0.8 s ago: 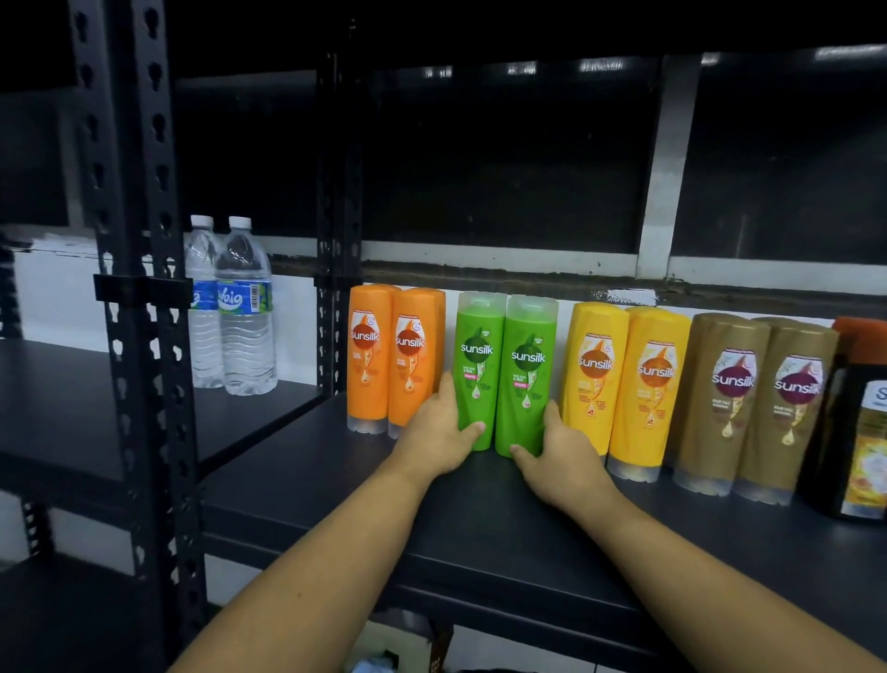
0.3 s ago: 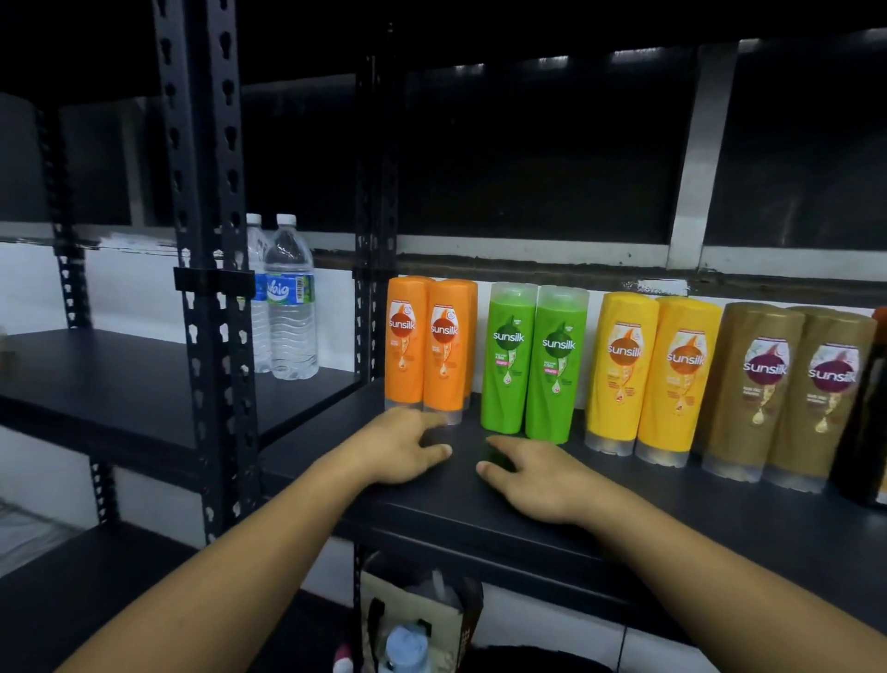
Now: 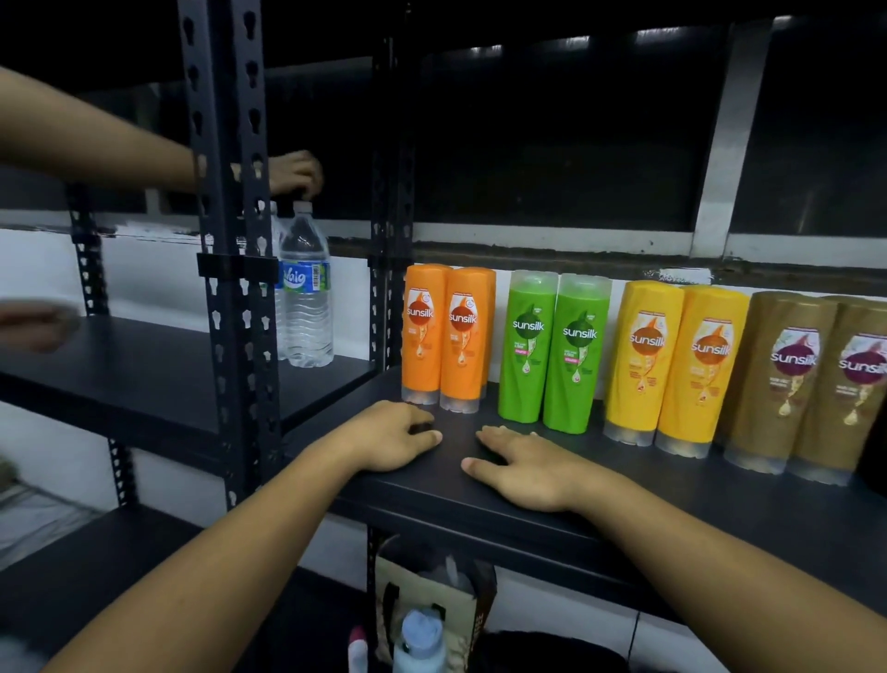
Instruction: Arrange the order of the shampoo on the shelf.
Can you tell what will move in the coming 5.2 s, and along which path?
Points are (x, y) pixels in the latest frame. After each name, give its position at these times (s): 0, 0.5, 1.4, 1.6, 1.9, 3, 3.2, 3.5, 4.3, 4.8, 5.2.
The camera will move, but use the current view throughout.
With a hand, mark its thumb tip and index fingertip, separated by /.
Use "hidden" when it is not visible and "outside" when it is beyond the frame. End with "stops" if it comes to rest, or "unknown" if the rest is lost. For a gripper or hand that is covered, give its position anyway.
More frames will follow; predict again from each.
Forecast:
left hand: (442, 432)/(436, 417) (439, 383)/(415, 342) (440, 385)/(426, 362) (482, 419)/(470, 403) (538, 442)/(522, 412) (540, 398)/(514, 336) (542, 398)/(514, 338) (539, 396)/(512, 357) (636, 489)/(637, 457) (665, 414)/(644, 338) (666, 414)/(622, 320)
right hand: (463, 457)/(473, 425) (458, 396)/(475, 376) (467, 419)/(471, 391) (508, 448)/(507, 431) (572, 470)/(568, 447) (567, 403)/(588, 365) (567, 403)/(587, 368) (571, 405)/(585, 394) (687, 494)/(682, 466) (706, 451)/(715, 418) (685, 414)/(748, 356)

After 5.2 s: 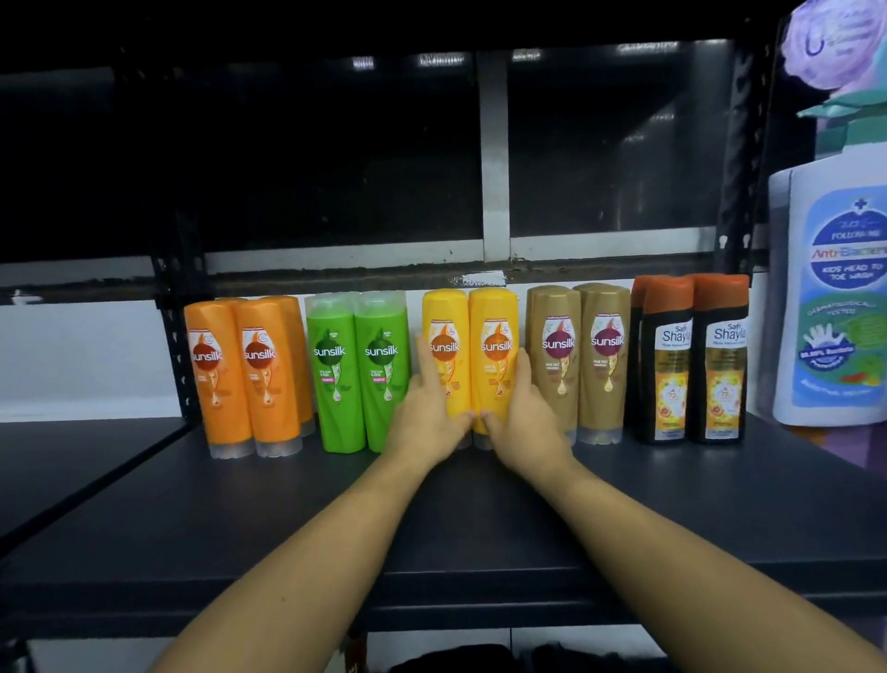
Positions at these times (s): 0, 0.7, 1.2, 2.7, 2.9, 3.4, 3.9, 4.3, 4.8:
left hand: (472, 414)/(416, 332) (466, 423)/(417, 336) (465, 424)/(412, 338) (467, 422)/(413, 346) (455, 421)/(411, 370) (466, 464)/(447, 442) (511, 498)/(495, 472) (531, 476)/(516, 449) (578, 395)/(532, 344)
right hand: (483, 412)/(525, 348) (488, 416)/(527, 353) (489, 414)/(528, 353) (487, 413)/(527, 354) (490, 425)/(521, 368) (515, 484)/(525, 466) (548, 505)/(555, 483) (560, 490)/(571, 462) (597, 404)/(622, 359)

